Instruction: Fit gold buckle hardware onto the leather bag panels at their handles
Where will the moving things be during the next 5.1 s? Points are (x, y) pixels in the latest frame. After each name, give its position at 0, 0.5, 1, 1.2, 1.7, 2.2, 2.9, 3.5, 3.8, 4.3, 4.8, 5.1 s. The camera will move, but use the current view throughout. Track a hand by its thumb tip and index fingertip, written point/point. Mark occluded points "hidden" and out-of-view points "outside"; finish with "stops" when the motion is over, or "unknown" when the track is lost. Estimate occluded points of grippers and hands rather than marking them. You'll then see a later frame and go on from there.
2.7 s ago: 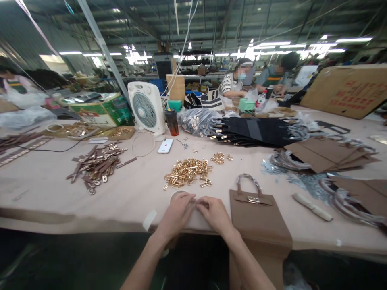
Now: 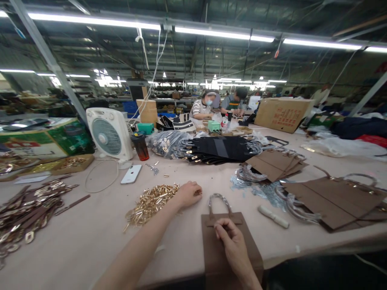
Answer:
gold turn-lock clasp: hidden (198, 196) (206, 193) (225, 223) (240, 250) (244, 259) (248, 269) (248, 275) (253, 278) (261, 286) outside outside
left hand: (201, 196)/(201, 194) (199, 195)/(199, 196) (205, 197)/(205, 191) (221, 226)/(222, 220) (234, 249)/(235, 239) (239, 254)/(242, 249) (241, 260)/(248, 258) (245, 266)/(249, 264) (259, 283)/(257, 271) outside/(268, 275) outside/(278, 280) outside
right hand: (218, 226)/(217, 230) (230, 222)/(229, 223) (235, 221)/(234, 222) (243, 226)/(240, 224) (250, 252)/(246, 245) (250, 258)/(250, 263) (262, 272)/(257, 257) (256, 287)/(249, 267) (259, 286)/(251, 277) (271, 277)/(260, 275) (259, 276)/(253, 285) (261, 280)/outside

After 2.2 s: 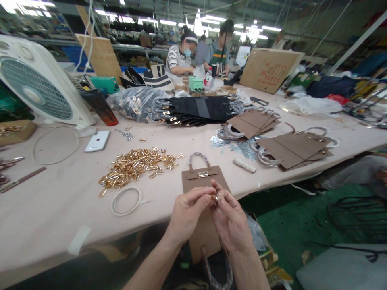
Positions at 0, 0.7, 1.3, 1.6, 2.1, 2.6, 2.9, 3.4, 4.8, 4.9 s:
gold turn-lock clasp: (215, 199) (218, 206) (217, 210) (222, 211) (228, 215) (227, 221) (231, 231) (220, 219) (228, 230) (229, 234)
left hand: (211, 196)/(215, 192) (212, 200)/(219, 198) (215, 204)/(220, 202) (225, 214)/(225, 206) (229, 222)/(234, 207) (231, 234)/(243, 209) (232, 240)/(247, 231) (227, 229)/(227, 215) (233, 243)/(236, 227) (231, 245)/(238, 230)
right hand: (221, 197)/(220, 201) (229, 206)/(227, 196) (224, 216)/(218, 205) (226, 215)/(220, 211) (237, 208)/(228, 208) (227, 209)/(222, 215) (228, 211)/(224, 224) (241, 218)/(235, 210) (238, 227)/(232, 228) (237, 228)/(231, 231)

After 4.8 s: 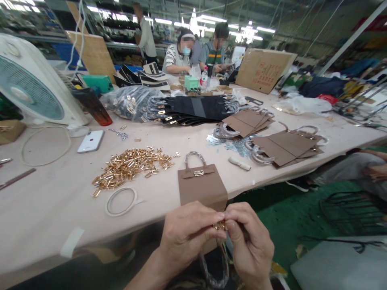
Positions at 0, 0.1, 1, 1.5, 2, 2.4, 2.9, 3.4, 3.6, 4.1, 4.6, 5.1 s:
brown leather bag panel with handles: (203, 198) (203, 198) (205, 209) (202, 210) (202, 210) (202, 210) (201, 207) (201, 207) (201, 206) (199, 209) (197, 209) (199, 207)
gold turn-lock clasp: (220, 226) (221, 229) (227, 186) (202, 172) (200, 172) (200, 172) (199, 173) (198, 173) (199, 174) hidden hidden hidden
left hand: (225, 237)/(228, 221) (223, 239)/(229, 224) (206, 190)/(206, 178) (202, 189)/(206, 183) (202, 188)/(205, 183) (192, 183)/(187, 172) (190, 180)/(188, 173) (192, 177)/(188, 169) (192, 177)/(188, 168) (192, 176)/(189, 167) (187, 180)/(183, 164) (187, 175)/(187, 169)
right hand: (230, 222)/(225, 224) (230, 223)/(224, 226) (224, 189)/(224, 182) (202, 173)/(200, 171) (202, 174)/(198, 172) (203, 175)/(197, 171) (203, 175)/(197, 172) (202, 175)/(196, 173) (201, 175)/(196, 173) (202, 177)/(195, 173) (207, 182)/(195, 173) (185, 157)/(182, 155)

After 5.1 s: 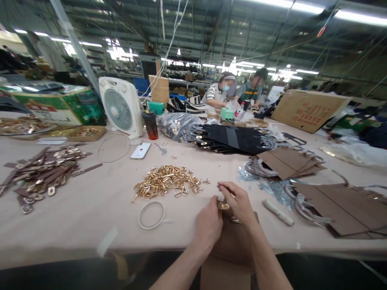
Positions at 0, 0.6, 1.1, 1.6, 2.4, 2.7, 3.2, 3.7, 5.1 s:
brown leather bag panel with handles: (230, 254) (225, 255) (222, 253) (227, 246) (231, 254) (231, 254) (233, 257) (235, 255) (230, 255)
small gold strap buckle: hidden hidden hidden (216, 175) (221, 210) (226, 213) (228, 212) (233, 209) (224, 207)
left hand: (218, 207)/(218, 200) (220, 207)/(220, 211) (220, 213)/(222, 210) (215, 198)/(217, 194) (214, 200)/(216, 194) (216, 201)/(218, 195) (216, 202)/(217, 193) (216, 202)/(218, 194) (220, 204)/(220, 197)
right hand: (222, 188)/(218, 185) (192, 191)/(187, 186) (178, 198)/(178, 196) (218, 178)/(220, 175) (222, 214)/(223, 208) (226, 216)/(223, 210) (231, 216)/(231, 219) (237, 211)/(234, 211) (228, 212)/(225, 204)

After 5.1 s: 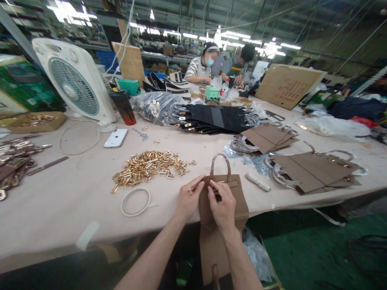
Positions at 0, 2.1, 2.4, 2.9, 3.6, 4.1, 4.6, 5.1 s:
brown leather bag panel with handles: (214, 226) (230, 216) (232, 216) (232, 216) (226, 225) stops
small gold strap buckle: hidden hidden hidden (171, 165) (237, 182) (235, 186) (231, 183) (235, 181)
left hand: (204, 183)/(205, 176) (204, 187)/(203, 180) (206, 188)/(206, 182) (204, 187)/(207, 186) (209, 186)/(218, 183) (223, 188)/(222, 190) (234, 175)/(235, 171) (228, 179)/(222, 179)
right hand: (212, 189)/(209, 182) (173, 176)/(172, 179) (174, 178)/(171, 178) (169, 168)/(169, 168) (238, 184)/(236, 182) (235, 189)/(235, 183) (232, 188)/(228, 185) (236, 183)/(234, 180)

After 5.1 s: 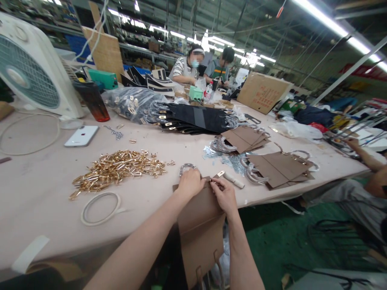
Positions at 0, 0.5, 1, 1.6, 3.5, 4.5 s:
brown leather bag panel with handles: (201, 223) (201, 227) (200, 227) (201, 230) (213, 255) (194, 231)
left hand: (205, 179)/(200, 178) (204, 177)/(201, 181) (204, 177)/(202, 179) (205, 176)/(201, 180) (191, 201)/(193, 199) (194, 197)/(195, 187)
right hand: (212, 183)/(211, 179) (211, 185)/(209, 182) (209, 185)/(207, 183) (212, 197)/(224, 182) (237, 199)/(223, 191) (208, 190)/(206, 187)

